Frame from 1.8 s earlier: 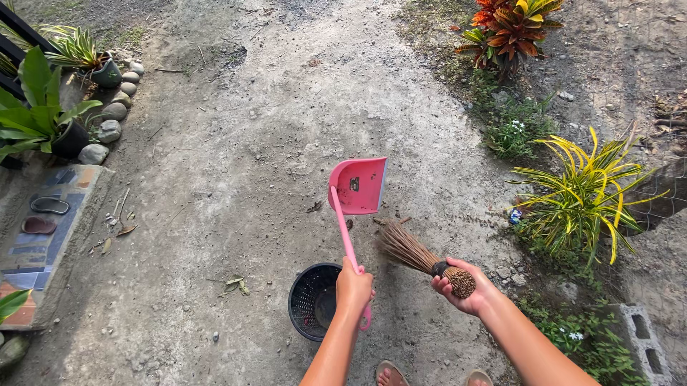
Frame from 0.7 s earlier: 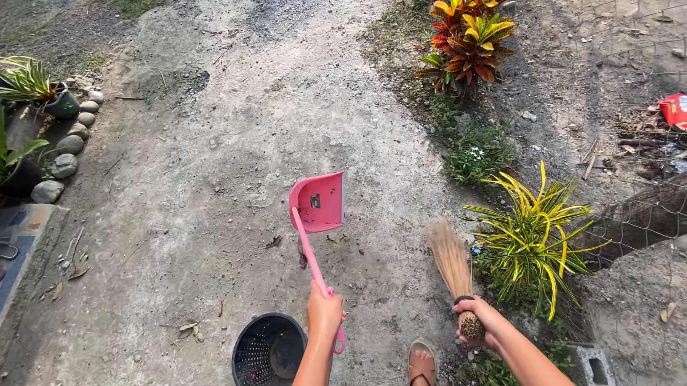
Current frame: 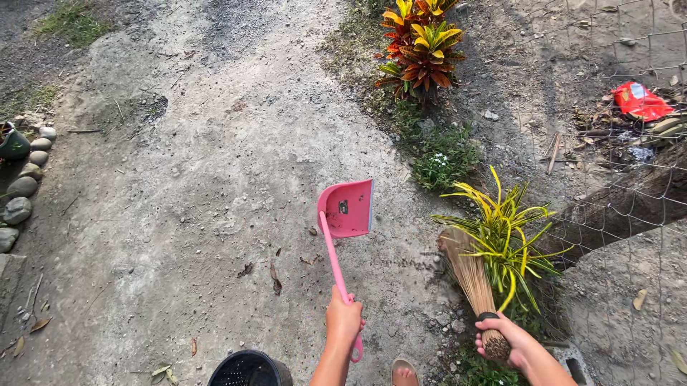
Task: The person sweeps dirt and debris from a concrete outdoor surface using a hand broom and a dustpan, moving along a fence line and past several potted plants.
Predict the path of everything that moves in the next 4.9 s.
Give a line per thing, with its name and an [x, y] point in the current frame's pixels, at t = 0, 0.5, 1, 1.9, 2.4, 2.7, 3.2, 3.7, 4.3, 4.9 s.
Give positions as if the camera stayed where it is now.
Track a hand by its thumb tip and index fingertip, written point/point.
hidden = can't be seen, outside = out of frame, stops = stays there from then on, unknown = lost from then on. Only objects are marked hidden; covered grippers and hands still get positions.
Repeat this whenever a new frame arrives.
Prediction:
pink long-handled dustpan: [341, 218] [328, 215] [305, 207] [275, 183] [297, 167] [302, 158] [326, 131] [328, 122] [283, 143] [227, 156]
brown stick hand broom: [476, 289] [482, 282] [385, 268] [354, 264] [412, 228] [375, 226] [423, 174] [438, 166] [408, 139] [344, 151]
small blue wrapper: [383, 229] [368, 224] [354, 219] [313, 212] stops
left hand: [357, 305]/[347, 293] [345, 303]/[335, 291] [326, 281]/[318, 276] [296, 247]/[286, 241] [311, 241]/[304, 235] [320, 225]/[312, 220] [345, 197]/[335, 190] [354, 181]/[345, 177] [322, 192]/[302, 191] [274, 195]/[263, 197]
right hand: [475, 323]/[482, 314] [508, 318]/[503, 301] [397, 295]/[399, 291] [377, 276]/[381, 288] [405, 239]/[408, 248] [401, 241]/[395, 242] [427, 186]/[429, 190] [442, 175]/[444, 184] [408, 149]/[412, 158] [370, 144]/[374, 155]

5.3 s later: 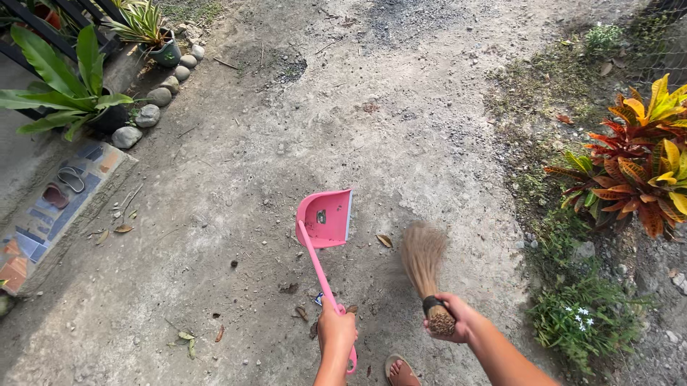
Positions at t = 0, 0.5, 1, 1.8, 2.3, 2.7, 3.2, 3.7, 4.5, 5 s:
pink long-handled dustpan: [320, 227] [313, 212] [328, 191] [394, 128] [413, 100] [433, 78] [456, 41] [467, 38] [495, 21] [499, 16]
brown stick hand broom: [428, 281] [450, 250] [417, 244] [487, 188] [556, 160] [489, 152] [534, 132] [553, 111] [566, 104] [587, 88]
left hand: [348, 315]/[325, 296] [345, 295]/[324, 280] [367, 265]/[343, 255] [430, 190]/[413, 187] [441, 165]/[416, 158] [446, 136]/[429, 128] [451, 106]/[440, 101] [460, 98]/[452, 92] [497, 81]/[488, 78] [506, 75]/[496, 72]
right hand: [437, 295]/[426, 309] [474, 265]/[475, 282] [416, 273]/[421, 278] [502, 202]/[503, 210] [540, 172]/[536, 177] [506, 161]/[506, 172] [519, 138]/[520, 148] [553, 126]/[551, 133] [560, 114]/[554, 130] [601, 103]/[593, 108]

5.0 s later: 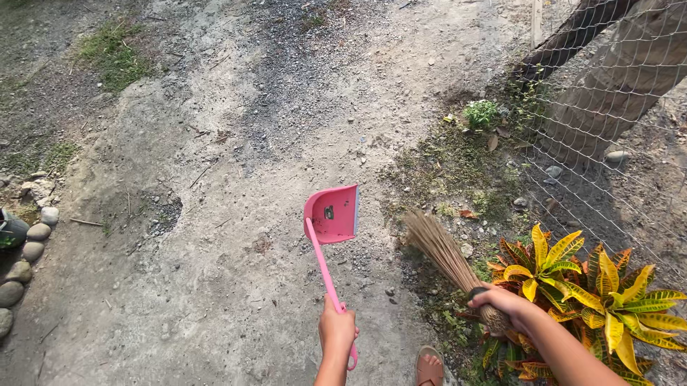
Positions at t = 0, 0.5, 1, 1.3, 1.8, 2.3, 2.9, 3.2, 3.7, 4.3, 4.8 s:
pink long-handled dustpan: [326, 223] [312, 235] [298, 247] [286, 264] [248, 289] [214, 304] [273, 257] [299, 216] [346, 181] [336, 181] [326, 182]
brown stick hand broom: [456, 270] [415, 297] [405, 317] [417, 329] [354, 361] outside [352, 324] [393, 294] [471, 243] [467, 233] [469, 230]
left hand: [350, 312]/[340, 303] [339, 321]/[327, 309] [323, 335]/[304, 315] [313, 350]/[289, 328] [265, 379]/[254, 359] outside/[234, 381] [291, 345]/[283, 331] [319, 304]/[311, 294] [363, 269]/[349, 252] [357, 264]/[342, 250] [349, 263]/[338, 253]
right hand: [473, 304]/[470, 291] [466, 327]/[462, 300] [439, 346]/[435, 329] [409, 355]/[414, 360] outside outside [349, 351]/[356, 348] [418, 322]/[418, 308] [466, 265]/[477, 259] [459, 260]/[463, 261] [489, 267]/[497, 249]

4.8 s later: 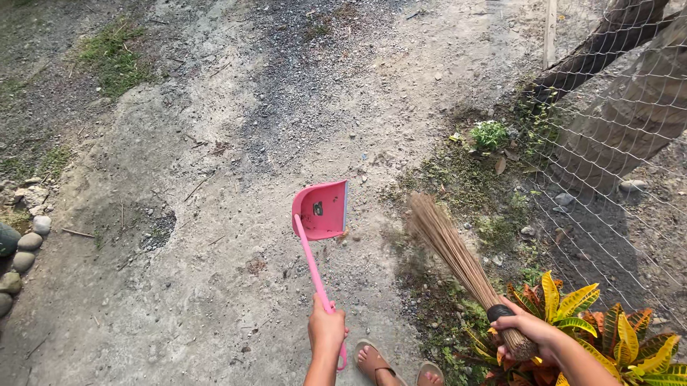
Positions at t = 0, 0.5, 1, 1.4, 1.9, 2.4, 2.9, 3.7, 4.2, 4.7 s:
pink long-handled dustpan: [317, 220] [284, 200] [259, 195] [289, 175] [343, 152] [380, 120] [407, 112] [391, 109] [351, 109] [323, 116]
brown stick hand broom: [470, 274] [368, 293] [345, 260] [399, 242] [442, 212] [513, 216] [517, 185] [529, 170] [448, 179] [391, 168]
left hand: [338, 312]/[327, 299] [307, 283]/[292, 267] [285, 271]/[277, 266] [304, 252]/[298, 245] [350, 232]/[342, 218] [390, 196]/[378, 186] [416, 188]/[407, 180] [407, 183]/[393, 175] [376, 176]/[359, 166] [349, 174]/[332, 169]
right hand: [491, 321]/[499, 296] [398, 315]/[393, 307] [351, 282]/[355, 281] [418, 267]/[419, 259] [440, 235]/[445, 233] [499, 226]/[498, 235] [548, 212]/[542, 211] [525, 191]/[527, 193] [482, 191]/[481, 190] [390, 182]/[393, 189]

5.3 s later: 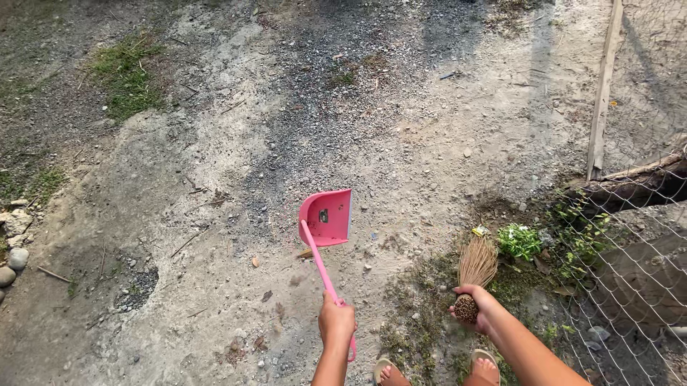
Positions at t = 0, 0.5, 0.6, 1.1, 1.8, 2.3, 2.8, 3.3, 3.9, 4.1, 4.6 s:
pink long-handled dustpan: [322, 226] [377, 207] [393, 203] [441, 175] [446, 157] [455, 153] [444, 159] [406, 189] [383, 204] [376, 207] [379, 190]
brown stick hand broom: [473, 276] [490, 267] [521, 261] [531, 242] [555, 218] [545, 223] [523, 241] [468, 247] [504, 295] [454, 282] [475, 251]
small green and yellow wrapper: [480, 231] [480, 231] [480, 231] [449, 173] [432, 162] stops
left hand: [348, 306]/[336, 294] [392, 279]/[385, 271] [407, 278]/[398, 265] [458, 247]/[449, 241] [469, 229]/[458, 220] [474, 225]/[464, 217] [467, 232]/[454, 223] [431, 268]/[418, 258] [405, 287]/[384, 271] [397, 289]/[388, 280] [402, 274]/[377, 255]
right hand: [454, 288]/[455, 297] [501, 285]/[501, 293] [513, 273]/[514, 282] [564, 269]/[562, 263] [587, 226]/[574, 245] [589, 234]/[574, 247] [566, 253]/[552, 268] [467, 260]/[468, 269] [485, 307]/[486, 319] [457, 302]/[460, 309] [457, 260]/[458, 269]

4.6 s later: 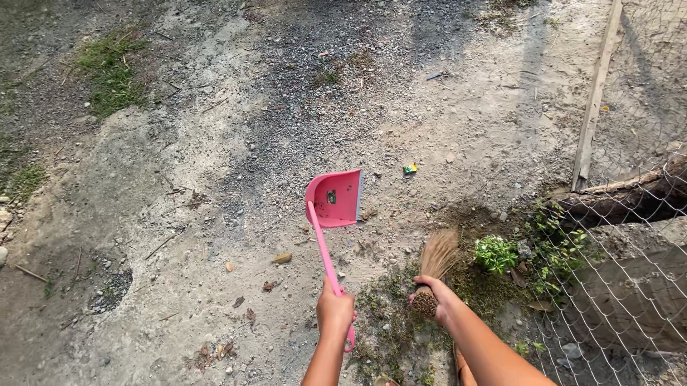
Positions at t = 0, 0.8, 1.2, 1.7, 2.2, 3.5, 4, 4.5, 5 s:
pink long-handled dustpan: [330, 208] [341, 173] [346, 157] [350, 136] [350, 110] [419, 57] [426, 35] [433, 20] [461, 1]
brown stick hand broom: [434, 270] [463, 209] [476, 182] [433, 182] [496, 152] [471, 143] [527, 102] [491, 93] [532, 79]
small green and yellow wrapper: [410, 168] [410, 168] [410, 168] [396, 167] hidden [349, 166] stops
left hand: [348, 297]/[325, 276] [383, 248]/[363, 237] [389, 225]/[374, 221] [377, 201]/[367, 196] [372, 178]/[364, 175] [437, 121]/[429, 118] [438, 97]/[429, 91] [438, 75]/[431, 73] [458, 55]/[446, 49]
right hand: [415, 279]/[416, 288] [456, 217]/[457, 226] [491, 197]/[493, 202] [430, 197]/[433, 205] [493, 166]/[495, 174] [468, 154]/[468, 161] [513, 111]/[512, 120] [507, 99]/[502, 107] [519, 81]/[518, 93]

